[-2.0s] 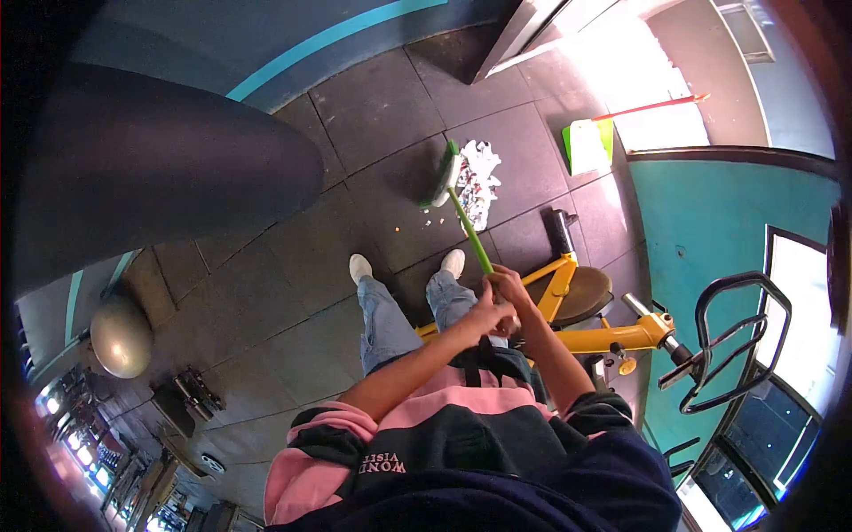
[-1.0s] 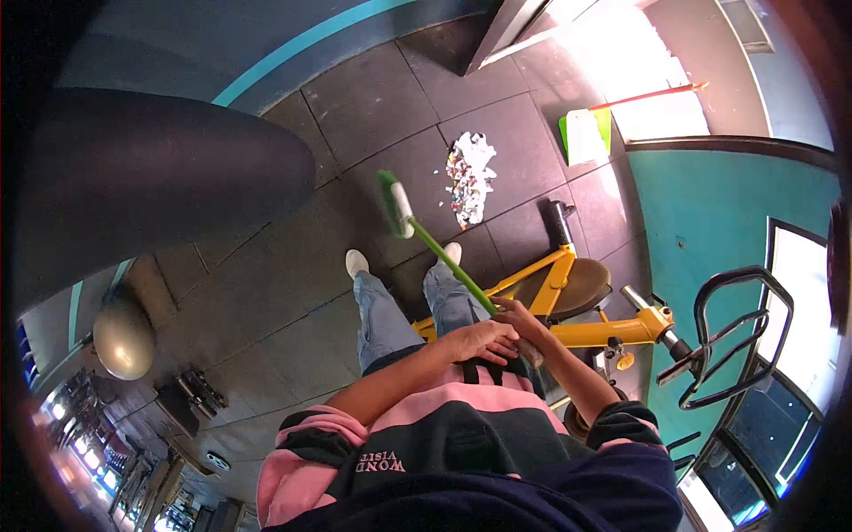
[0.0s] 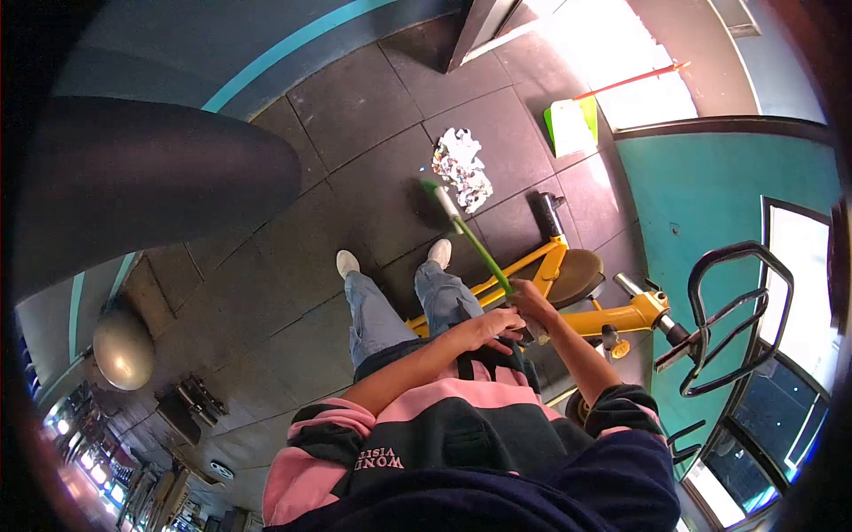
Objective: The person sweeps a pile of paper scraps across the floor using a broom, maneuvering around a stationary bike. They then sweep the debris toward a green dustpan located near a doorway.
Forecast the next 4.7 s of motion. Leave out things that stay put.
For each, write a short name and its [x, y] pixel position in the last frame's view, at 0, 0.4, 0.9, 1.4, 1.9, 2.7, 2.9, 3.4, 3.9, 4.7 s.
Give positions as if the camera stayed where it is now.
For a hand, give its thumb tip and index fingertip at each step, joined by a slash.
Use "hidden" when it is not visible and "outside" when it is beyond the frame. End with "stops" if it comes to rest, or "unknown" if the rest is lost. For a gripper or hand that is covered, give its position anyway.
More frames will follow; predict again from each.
green broom: [474, 242] [485, 231] [489, 235] [464, 237] [423, 229] [499, 180] [489, 194] [484, 196] [470, 204] [479, 204]
pile of white paper scraps: [461, 168] [471, 169] [473, 172] [459, 162] [459, 162] [499, 145] [508, 145] stops
left hand: [526, 322]/[526, 320] [526, 324]/[528, 330] [528, 317]/[527, 321] [508, 304]/[510, 308] [462, 302]/[465, 326] [554, 255]/[551, 260] [562, 278]/[555, 278] [523, 269]/[528, 276] [545, 293]/[545, 300] [541, 295]/[547, 302]
right hand: [509, 299]/[506, 285] [514, 315]/[516, 296] [516, 295]/[512, 289] [498, 309]/[498, 293] [471, 310]/[468, 292] [518, 238]/[516, 235] [523, 259]/[516, 251] [497, 250]/[498, 239] [507, 271]/[503, 250] [509, 273]/[510, 252]

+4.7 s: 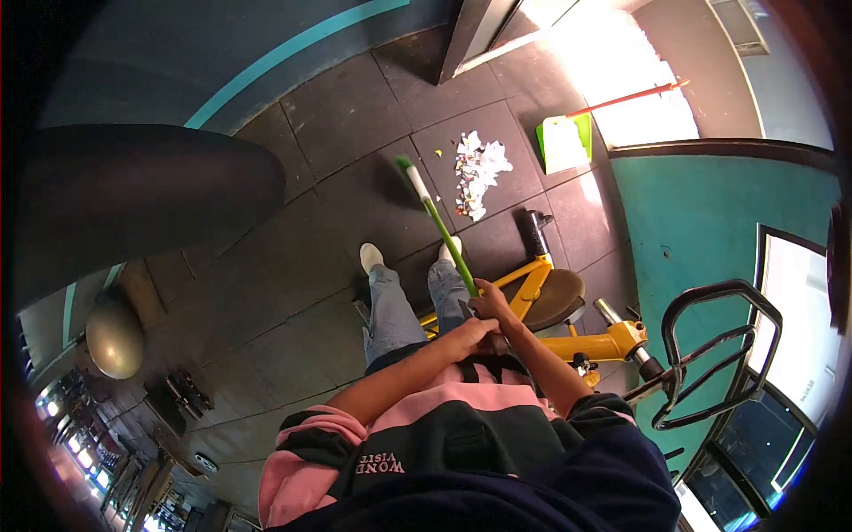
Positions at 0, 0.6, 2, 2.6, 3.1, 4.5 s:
green broom: [443, 230] [452, 215] [480, 201] [459, 228] [454, 233] [341, 236]
left hand: [499, 327]/[504, 334] [501, 336]/[505, 343] [503, 288]/[495, 279] [494, 310]/[499, 316] [516, 326]/[520, 333] [380, 263]/[384, 261]
right hand: [472, 301]/[476, 278] [480, 300]/[487, 275] [484, 259]/[482, 244] [475, 289]/[479, 268] [486, 303]/[487, 278] [384, 279]/[380, 274]

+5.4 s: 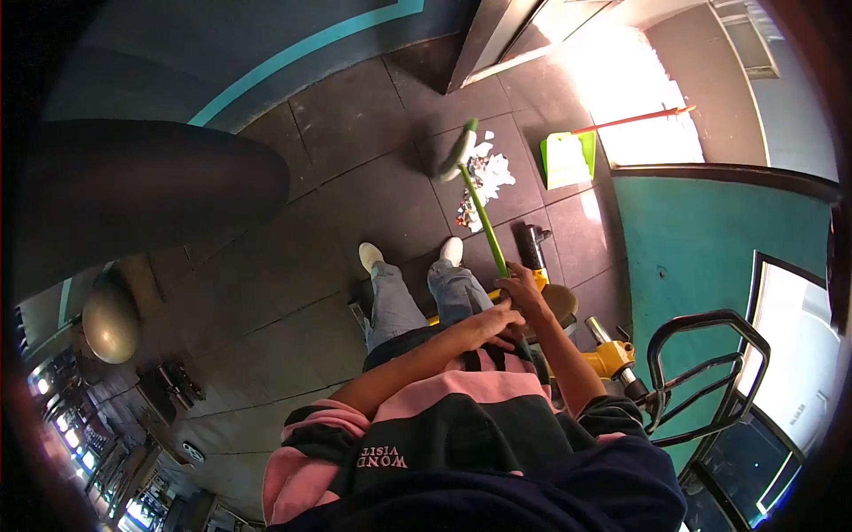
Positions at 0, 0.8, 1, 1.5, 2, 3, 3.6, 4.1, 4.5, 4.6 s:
green broom: [482, 215] [468, 239] [444, 261] [482, 229] [485, 240] [518, 209] [465, 247] [509, 226] [501, 267] [508, 263]
pile of white paper scraps: [487, 178] [487, 178] [487, 178] [487, 178] [487, 178] [506, 177] [513, 176] [499, 179] [496, 170] [496, 170]
left hand: [523, 316]/[519, 306] [522, 325]/[525, 329] [515, 326]/[518, 327] [515, 319]/[517, 312] [512, 321]/[514, 318] [530, 291]/[528, 289] [500, 308]/[498, 302] [482, 318]/[485, 314] [521, 321]/[519, 316] [524, 320]/[521, 318]
right hand: [498, 283]/[501, 266] [506, 310]/[503, 292] [492, 308]/[487, 297] [511, 299]/[513, 279] [511, 296]/[508, 282] [536, 251]/[535, 252] [503, 294]/[498, 287] [528, 288]/[530, 275] [536, 316]/[531, 302] [542, 311]/[537, 297]

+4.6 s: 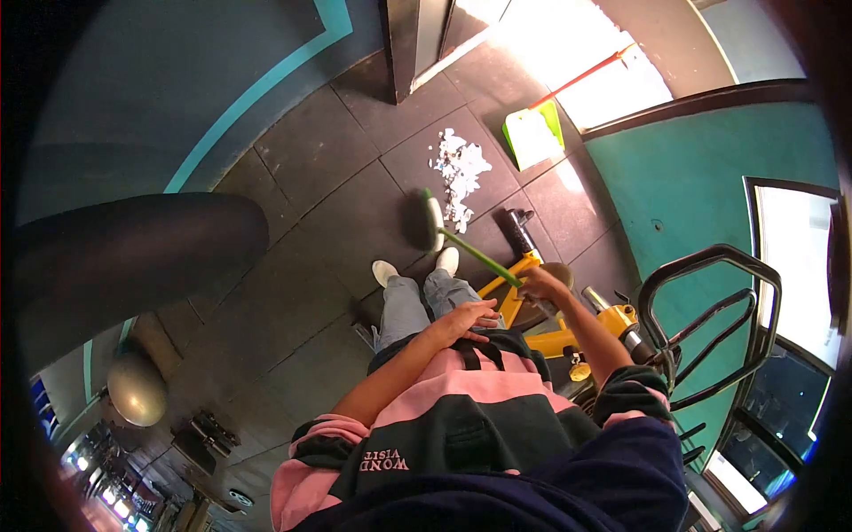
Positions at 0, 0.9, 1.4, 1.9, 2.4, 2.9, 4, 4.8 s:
green broom: [475, 253] [484, 243] [471, 222] [407, 224] [407, 197] [342, 199] [276, 204] [255, 160]
left hand: [492, 306]/[495, 305] [509, 308]/[511, 306] [502, 303]/[507, 302] [448, 275]/[458, 272] [421, 250]/[437, 256] [378, 208]/[384, 213] [311, 211]/[319, 212] [278, 177]/[291, 177]
right hand: [519, 293]/[513, 280] [529, 283]/[523, 272] [523, 279]/[517, 268] [447, 259]/[443, 253] [455, 248]/[448, 239] [385, 228]/[380, 224] [325, 229]/[319, 227] [289, 182]/[290, 180]

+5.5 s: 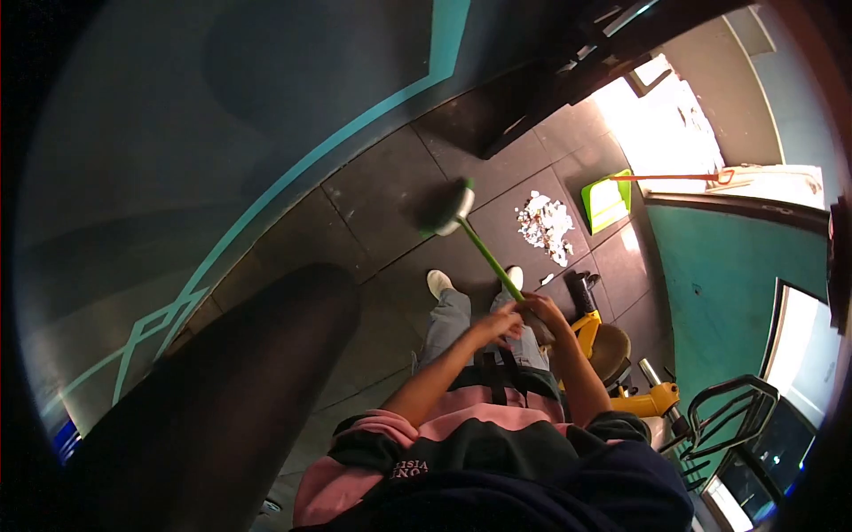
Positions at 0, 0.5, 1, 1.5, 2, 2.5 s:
green broom: [483, 251] [459, 243] [537, 242] [596, 262] [612, 253] [641, 256]
left hand: [521, 318]/[521, 305] [512, 319]/[509, 299] [567, 291]/[559, 274] [616, 329]/[606, 313] [626, 304]/[614, 294] [651, 310]/[635, 294]
right hand: [521, 305]/[516, 301] [506, 311]/[501, 303] [548, 289]/[544, 279] [610, 321]/[604, 309] [607, 288]/[603, 285] [634, 288]/[630, 282]

